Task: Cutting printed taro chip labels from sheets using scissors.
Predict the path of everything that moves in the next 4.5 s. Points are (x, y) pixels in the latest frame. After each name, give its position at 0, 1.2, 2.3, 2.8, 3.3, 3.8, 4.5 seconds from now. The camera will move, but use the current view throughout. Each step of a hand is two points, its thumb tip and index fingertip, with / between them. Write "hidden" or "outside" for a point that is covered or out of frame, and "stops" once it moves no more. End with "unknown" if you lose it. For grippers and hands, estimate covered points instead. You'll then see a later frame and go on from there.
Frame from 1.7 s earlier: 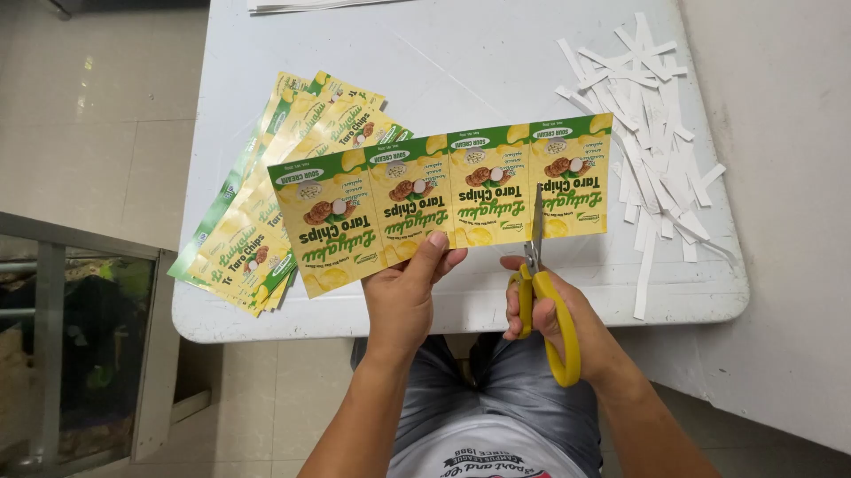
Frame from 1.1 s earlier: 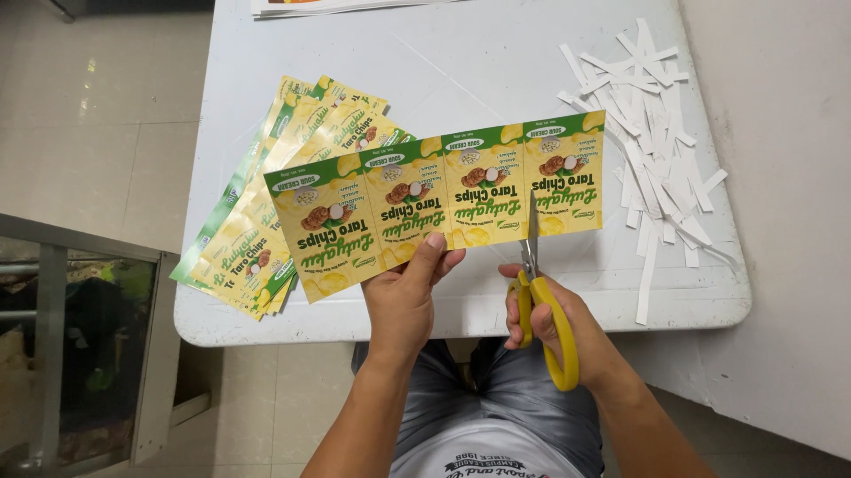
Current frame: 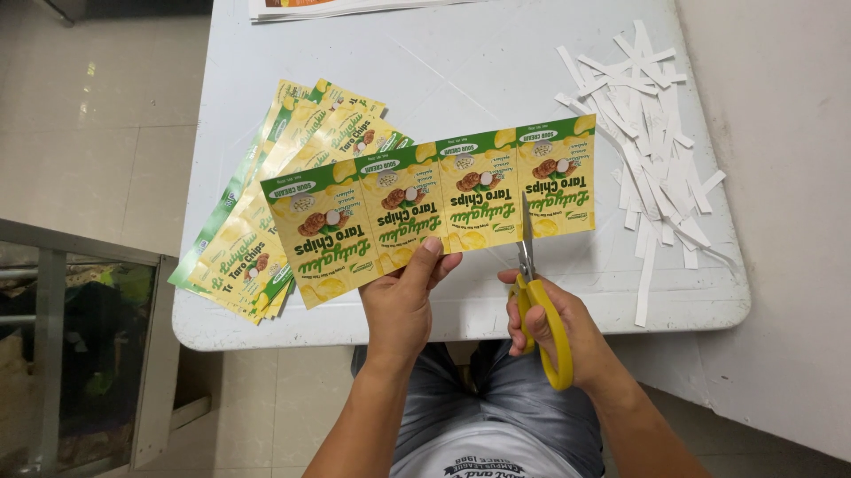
yellow-handled scissors: (529, 284) (530, 284) (536, 269) (538, 266) (534, 263) (527, 257) (577, 231)
yellow-green taro chip label strip: (435, 204) (434, 205) (446, 219) (447, 227) (442, 231) (413, 238) (446, 226)
left hand: (432, 244)/(416, 226) (434, 246)/(421, 227) (442, 255)/(431, 238) (446, 264)/(433, 247) (444, 265)/(430, 245) (442, 265)/(431, 252) (442, 258)/(433, 250)
right hand: (531, 306)/(499, 281) (521, 309)/(504, 287) (523, 288)/(510, 293) (529, 279)/(514, 307) (517, 269)/(512, 299) (513, 253)/(510, 292) (529, 253)/(547, 254)

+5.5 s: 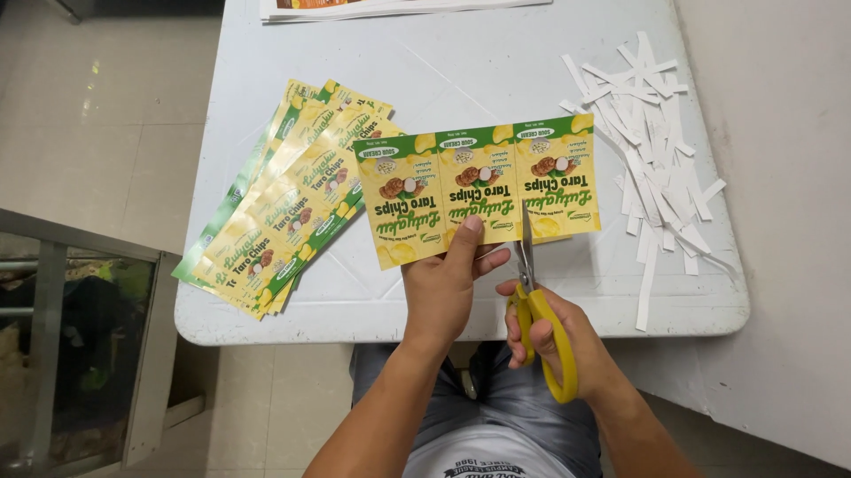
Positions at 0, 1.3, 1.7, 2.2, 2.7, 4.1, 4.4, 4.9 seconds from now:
yellow-handled scissors: (529, 292) (530, 291) (531, 291) (531, 290) (532, 287) (531, 278) (531, 273) (524, 267)
yellow-green taro chip label strip: (479, 187) (476, 187) (478, 190) (479, 193) (482, 203) (481, 229) (480, 230) (449, 236)
left hand: (476, 220)/(481, 222) (475, 222)/(478, 221) (476, 225)/(482, 225) (478, 227)/(484, 230) (477, 234)/(480, 231) (486, 255)/(485, 253) (486, 257)/(486, 255) (480, 260)/(479, 261)
right hand: (541, 326)/(494, 295) (532, 323)/(496, 294) (535, 322)/(496, 294) (528, 319)/(498, 295) (536, 319)/(497, 295) (524, 290)/(500, 302) (521, 282)/(501, 295) (510, 265)/(499, 295)

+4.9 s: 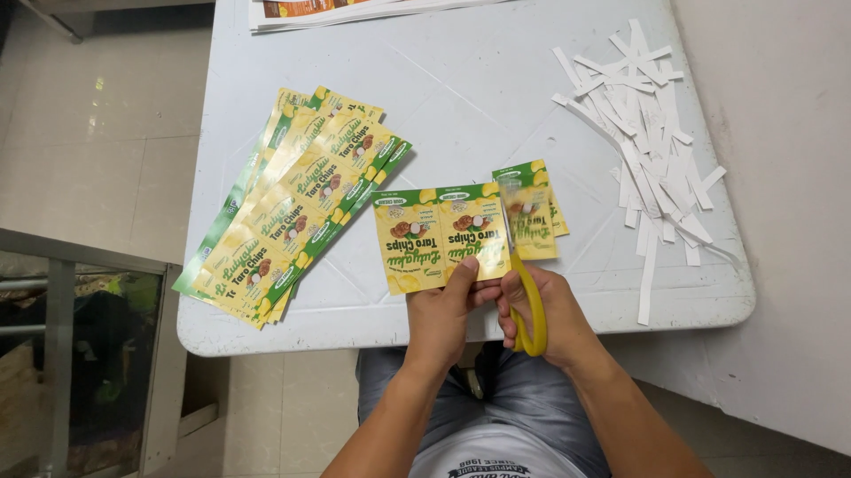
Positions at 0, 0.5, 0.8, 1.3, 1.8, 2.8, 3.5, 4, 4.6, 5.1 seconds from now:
yellow-handled scissors: (517, 266) (527, 268) (569, 256) (522, 304) (518, 304) (516, 300) (519, 296) (518, 295) (523, 293) (526, 290)
yellow-green taro chip label strip: (441, 238) (433, 282) (457, 223) (500, 187) (496, 193) (494, 190) (505, 216) (503, 217) (508, 230) (506, 240)
single taro chip label: (528, 210) (543, 152) stops
left hand: (473, 260)/(473, 261) (437, 309)/(427, 288) (414, 261)/(418, 272) (454, 232)/(456, 242) (448, 236)/(451, 246) (448, 236)/(450, 244) (458, 250)/(460, 263) (459, 253)/(462, 263) (467, 264)/(471, 272) (465, 274)/(475, 278)
right hand: (502, 264)/(494, 295) (488, 307)/(503, 276) (538, 277)/(538, 260) (527, 341)/(489, 304) (525, 341)/(484, 306) (513, 331)/(487, 305) (522, 326)/(491, 311) (512, 325)/(493, 314) (515, 319)/(500, 315) (519, 308)/(496, 313)

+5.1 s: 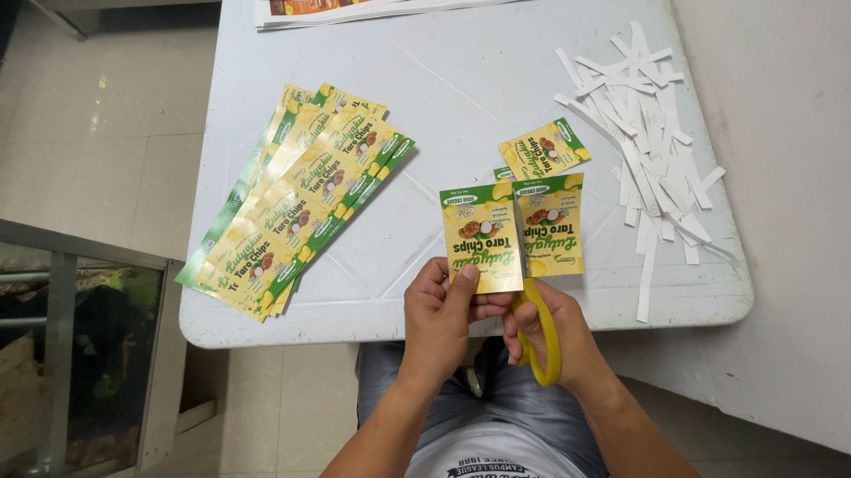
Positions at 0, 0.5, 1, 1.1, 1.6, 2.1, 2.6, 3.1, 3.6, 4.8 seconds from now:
yellow-handled scissors: (528, 284) (518, 271) (563, 276) (594, 283) (506, 214) (569, 233) (569, 253) (595, 225) (646, 226) (533, 299)
yellow-green taro chip label strip: (509, 234) (473, 239) (486, 201) (495, 201) (487, 194) (489, 171) stops
yellow-green taro chip label strip: (295, 211) (295, 211) (295, 211) (295, 211) (308, 188) (302, 197) (296, 193) (364, 210) (467, 276) (432, 219)
single taro chip label: hidden (535, 225) (524, 113) stops
left hand: (468, 266)/(478, 271) (466, 261)/(474, 268) (491, 216)/(460, 214) (459, 211)/(432, 201) (303, 231)/(262, 212) (231, 198)/(243, 192) (298, 232)/(264, 204) (287, 238)/(281, 247) (366, 324)/(417, 282) (452, 243)/(458, 247)
right hand: (521, 301)/(498, 307) (505, 270)/(491, 299) (558, 291)/(530, 285) (594, 299)/(558, 287) (489, 240)/(529, 232) (532, 261)/(560, 254) (537, 288)/(555, 261) (562, 263)/(570, 229) (592, 240)/(605, 220) (543, 339)/(498, 301)

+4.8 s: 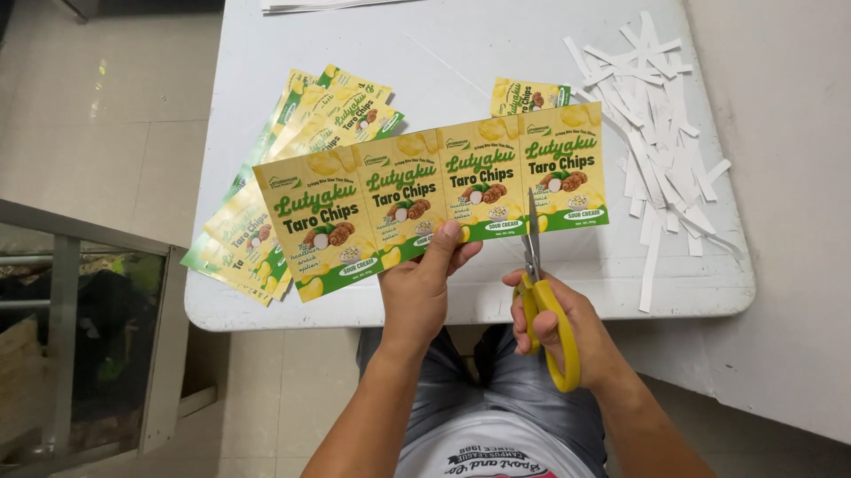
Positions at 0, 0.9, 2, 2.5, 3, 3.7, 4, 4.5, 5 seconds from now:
yellow-handled scissors: (536, 281) (536, 284) (536, 287) (537, 286) (542, 280) (547, 274) (548, 273) (548, 268) (530, 258)
yellow-green taro chip label strip: (439, 197) (441, 200) (445, 200) (449, 204) (456, 217) (465, 229) (466, 229) (461, 238) (417, 236)
left hand: (457, 224)/(463, 229) (450, 250)/(441, 231) (461, 229)/(469, 235) (464, 233)/(474, 242) (469, 244)/(480, 259) (472, 264)/(466, 249) (471, 264)/(466, 249) (470, 279)/(462, 259) (461, 262)/(459, 259)
right hand: (545, 318)/(500, 285) (545, 322)/(503, 285) (537, 321)/(507, 292) (542, 320)/(506, 294) (544, 315)/(507, 290) (548, 296)/(515, 310) (544, 299)/(523, 316) (545, 287)/(521, 313) (514, 265)/(520, 292)

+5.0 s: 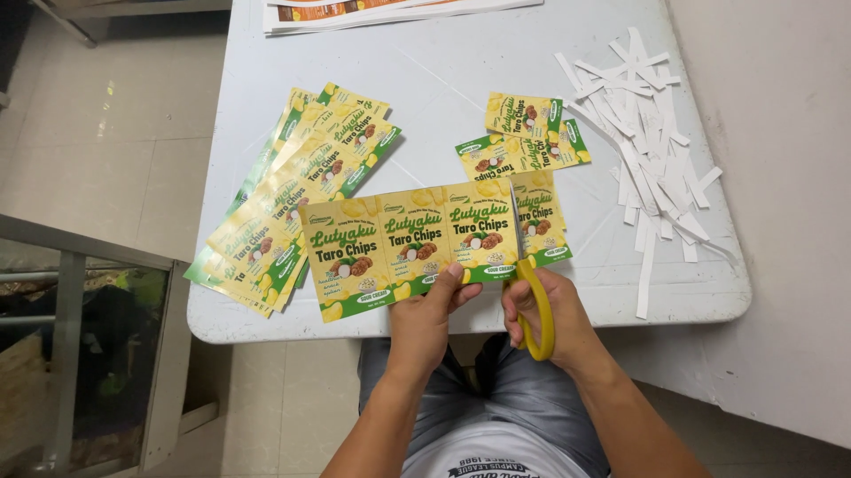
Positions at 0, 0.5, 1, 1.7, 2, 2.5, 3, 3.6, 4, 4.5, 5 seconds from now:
yellow-handled scissors: (524, 266) (546, 252) (505, 325) (514, 296) (516, 296) (514, 293) (516, 292) (520, 287) (519, 287) (525, 282) (528, 278)
yellow-green taro chip label strip: (414, 246) (430, 260) (437, 174) (457, 198) (457, 197) (455, 196) (462, 203) (471, 215) (470, 218) (479, 226) (477, 237)
left hand: (457, 271)/(456, 267) (449, 289)/(430, 267) (434, 220)/(436, 212) (452, 237)/(467, 235) (452, 236)/(467, 237) (452, 236)/(465, 236) (454, 241)/(475, 249) (464, 254)/(486, 264) (462, 256)/(485, 267) (469, 267)/(492, 272) (472, 271)/(493, 283)
right hand: (508, 273)/(515, 299) (499, 287)/(517, 277) (517, 361)/(475, 323) (527, 331)/(484, 302) (525, 330)/(484, 302) (518, 327)/(485, 303) (524, 325)/(487, 300) (522, 321)/(494, 308) (521, 320)/(494, 309) (529, 316)/(497, 305) (525, 297)/(501, 314)

